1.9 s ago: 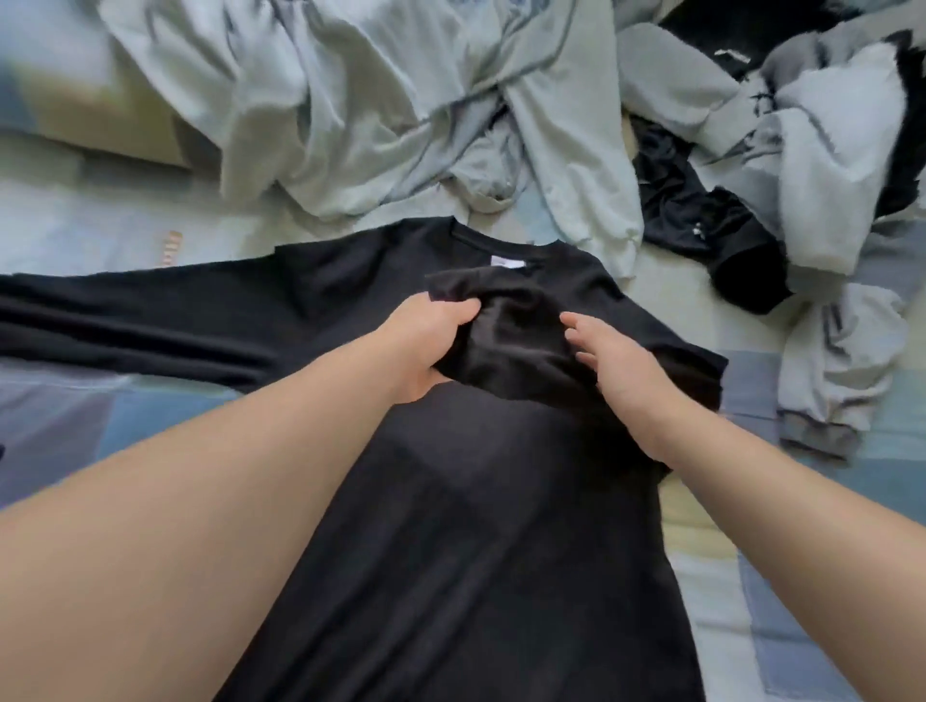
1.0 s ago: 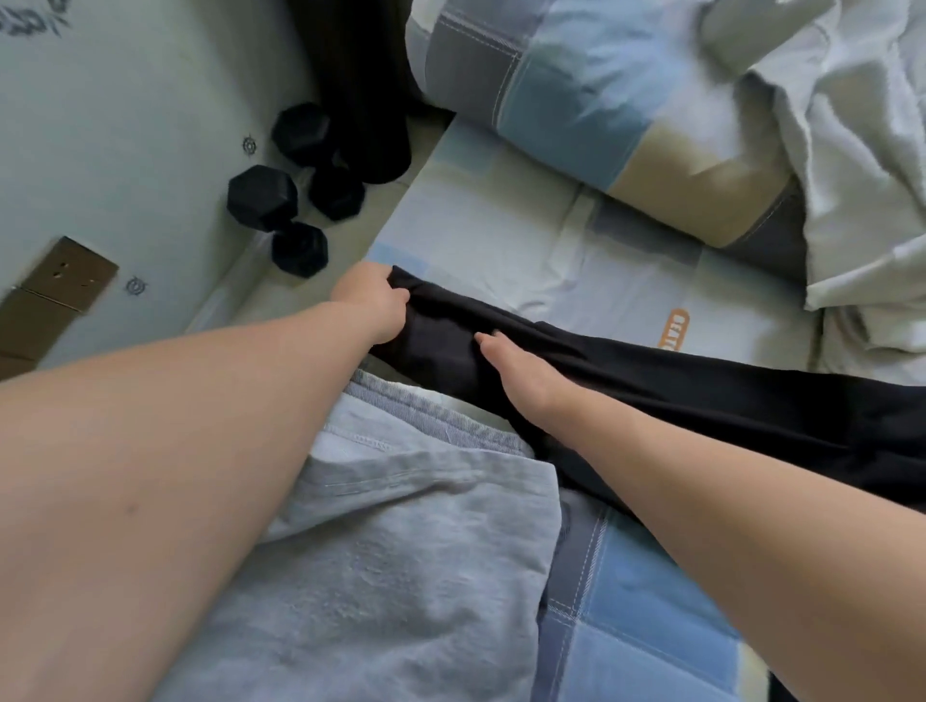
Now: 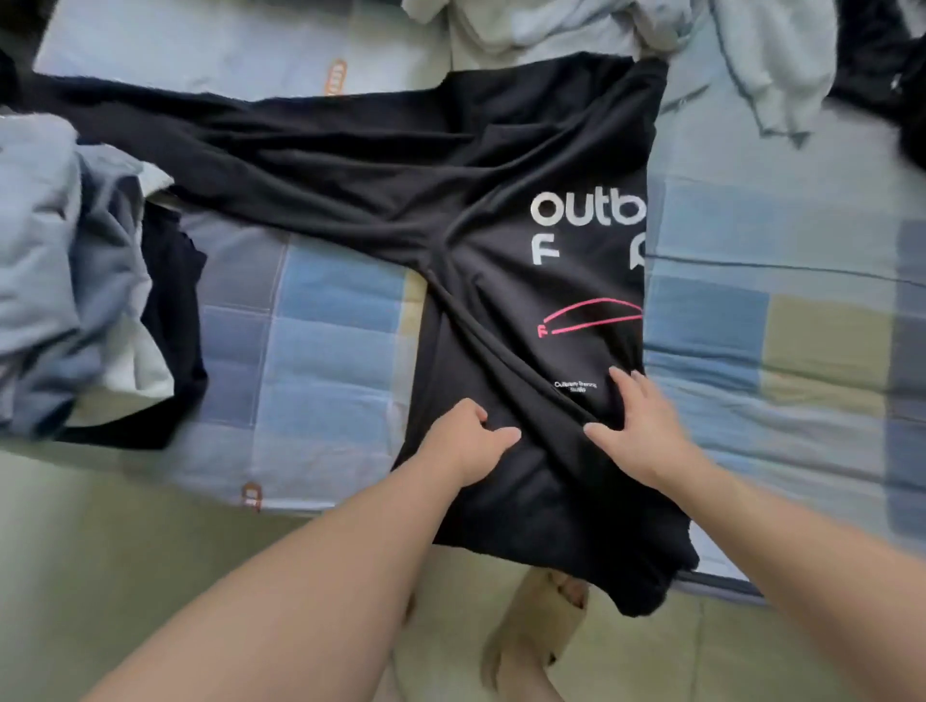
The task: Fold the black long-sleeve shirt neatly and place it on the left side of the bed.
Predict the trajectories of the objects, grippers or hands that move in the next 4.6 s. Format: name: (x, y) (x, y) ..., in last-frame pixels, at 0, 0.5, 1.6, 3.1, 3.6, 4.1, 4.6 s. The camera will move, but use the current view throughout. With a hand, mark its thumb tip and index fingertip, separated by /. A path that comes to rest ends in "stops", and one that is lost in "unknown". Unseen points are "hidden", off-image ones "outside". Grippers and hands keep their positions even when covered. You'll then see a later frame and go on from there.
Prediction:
black long-sleeve shirt: (528, 297) (546, 333) (514, 335) (494, 246) (498, 239) (445, 153) (369, 98)
left hand: (517, 427)/(486, 414) (571, 424)/(542, 429) (427, 500)/(390, 478) (397, 97)/(388, 108) (371, 97)/(357, 108) (256, 130)/(245, 125) (151, 76)/(130, 76)
right hand: (587, 425)/(616, 371) (595, 518)/(619, 515) (552, 523)/(570, 474) (495, 138)/(496, 124) (496, 103)/(516, 82) (277, 137)/(298, 98) (207, 93)/(231, 58)

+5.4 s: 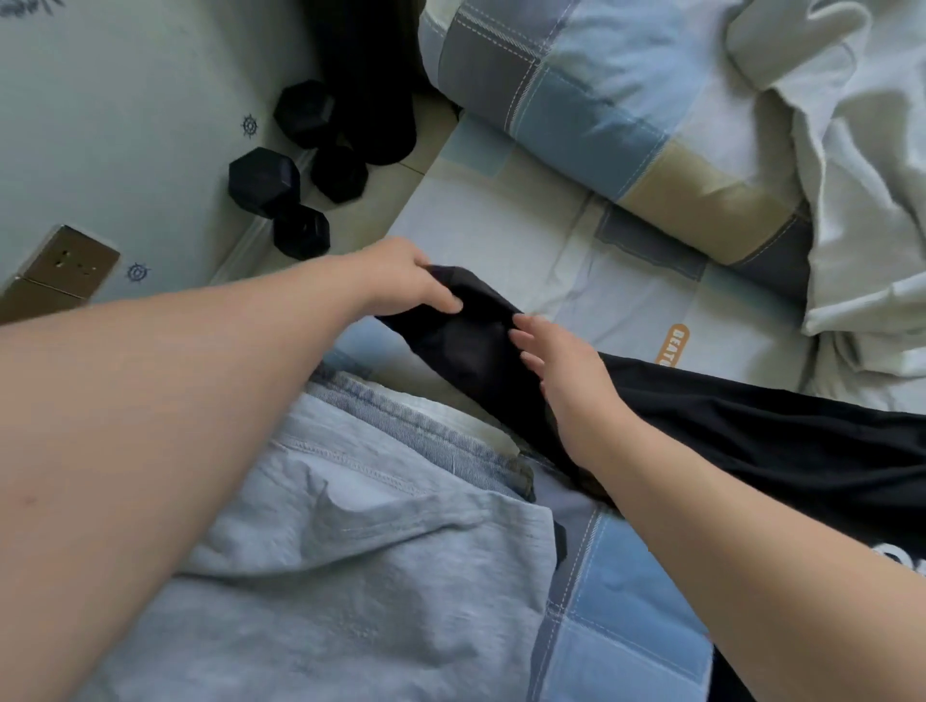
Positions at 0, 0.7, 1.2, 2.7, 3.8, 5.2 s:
black long-sleeve shirt: (810, 463) outside outside (851, 680) outside outside
left hand: (464, 313)/(441, 304) outside outside outside/(696, 656) outside (833, 686)/(821, 608)
right hand: (525, 318)/(504, 317) outside outside outside outside (919, 698)/outside

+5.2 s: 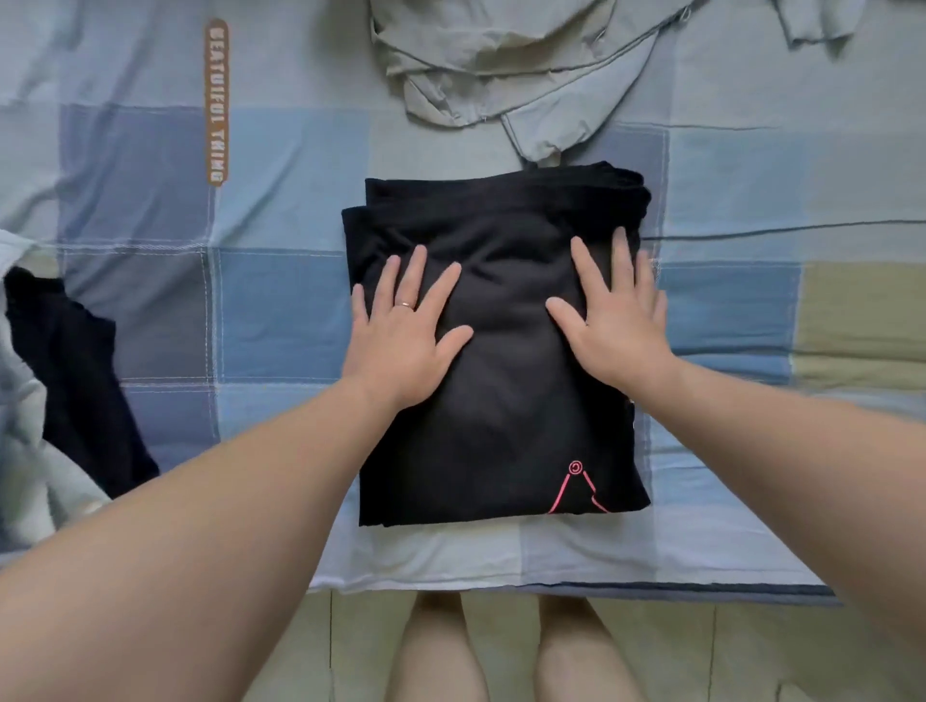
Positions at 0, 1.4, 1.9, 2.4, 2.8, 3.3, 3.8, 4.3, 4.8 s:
black long-sleeve shirt: (499, 355) (531, 52) (500, 354) (509, 319) (503, 317) (504, 317) (463, 334) (248, 390) (243, 395)
left hand: (468, 325)/(454, 264) (321, 146)/(308, 126) (418, 385)/(395, 385) (387, 311)/(354, 286) (478, 327)/(468, 272) (408, 329)/(321, 317) (359, 394)/(354, 389) (228, 511)/(252, 517) (221, 547)/(199, 579)
right hand: (552, 300)/(577, 241) (781, 158)/(759, 143) (615, 382)/(616, 379) (622, 322)/(637, 305) (536, 348)/(545, 291) (588, 349)/(667, 295) (548, 330)/(544, 306) (216, 311)/(221, 245) (286, 417)/(235, 370)

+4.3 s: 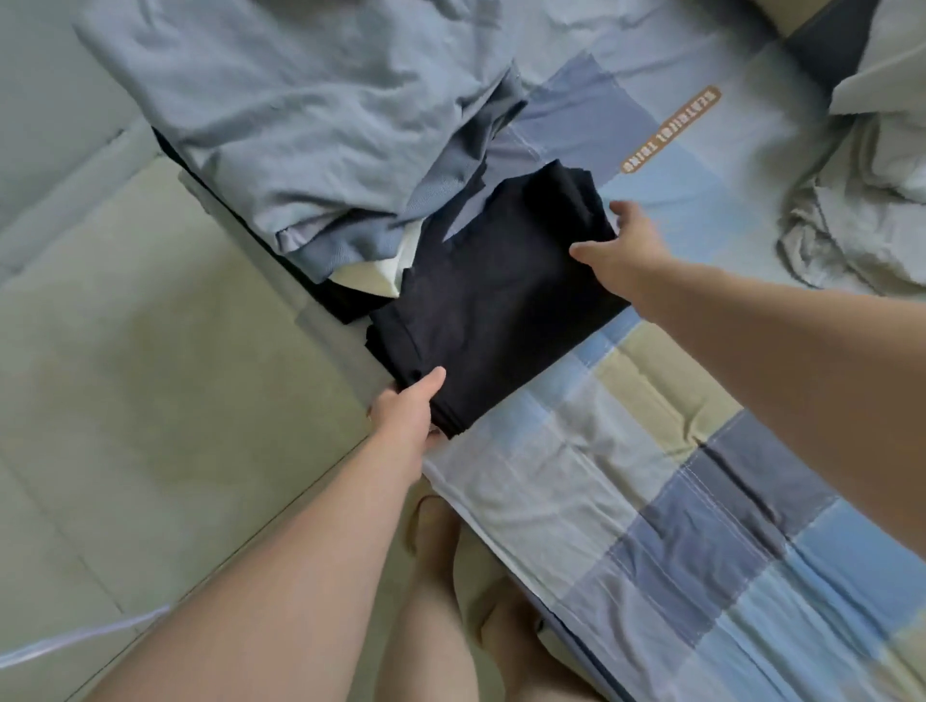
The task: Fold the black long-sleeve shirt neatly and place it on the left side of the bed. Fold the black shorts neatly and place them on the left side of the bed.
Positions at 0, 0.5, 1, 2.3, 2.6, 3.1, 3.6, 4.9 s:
black long-sleeve shirt: (492, 297) (496, 300) (498, 291) (537, 285) stops
left hand: (448, 361)/(426, 377) (424, 379)/(390, 384) (462, 394)/(395, 360) unknown
right hand: (578, 241)/(610, 207) (536, 341)/(535, 282) (573, 318)/(591, 273) unknown

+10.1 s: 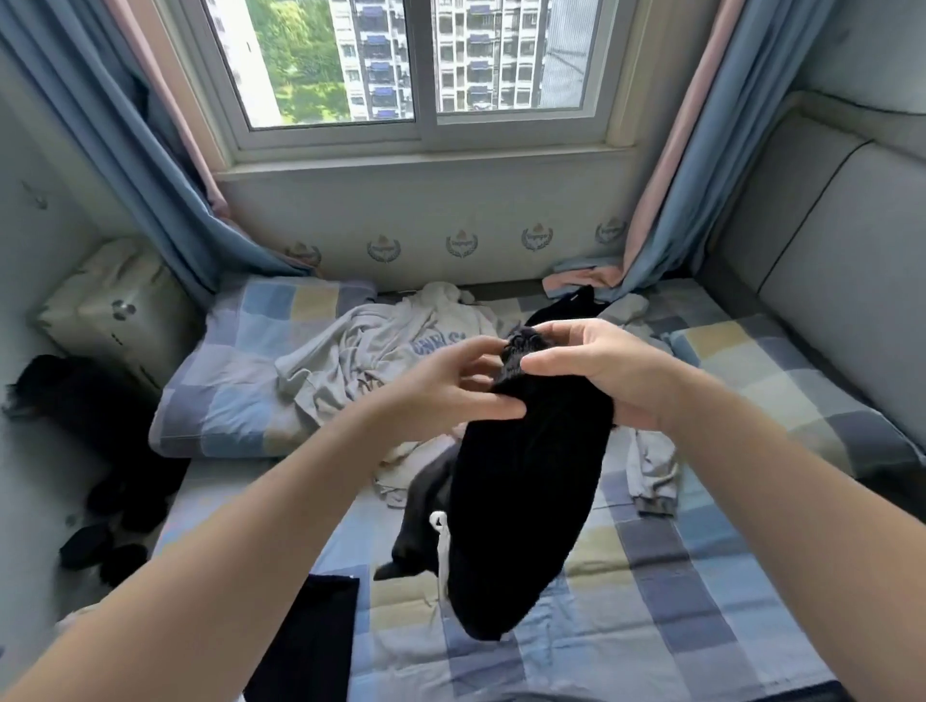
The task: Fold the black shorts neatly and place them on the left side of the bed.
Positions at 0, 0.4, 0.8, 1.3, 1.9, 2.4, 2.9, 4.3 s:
black shorts with white drawstring: (521, 485) (598, 506) (611, 447) (748, 439) (674, 464) (667, 463) (664, 478) (527, 580)
left hand: (518, 409)/(523, 365) (507, 355)/(539, 319) (540, 354)/(564, 349) (640, 404)/(652, 404) (541, 411)/(558, 402) (545, 431)/(560, 415) (574, 438)/(565, 406) (451, 503)/(444, 510)
right hand: (522, 374)/(508, 353) (593, 470)/(584, 427) (666, 415)/(658, 412) (731, 337)/(715, 341) (784, 372)/(754, 374) (730, 387)/(726, 379) (750, 395)/(730, 363) (553, 481)/(556, 491)

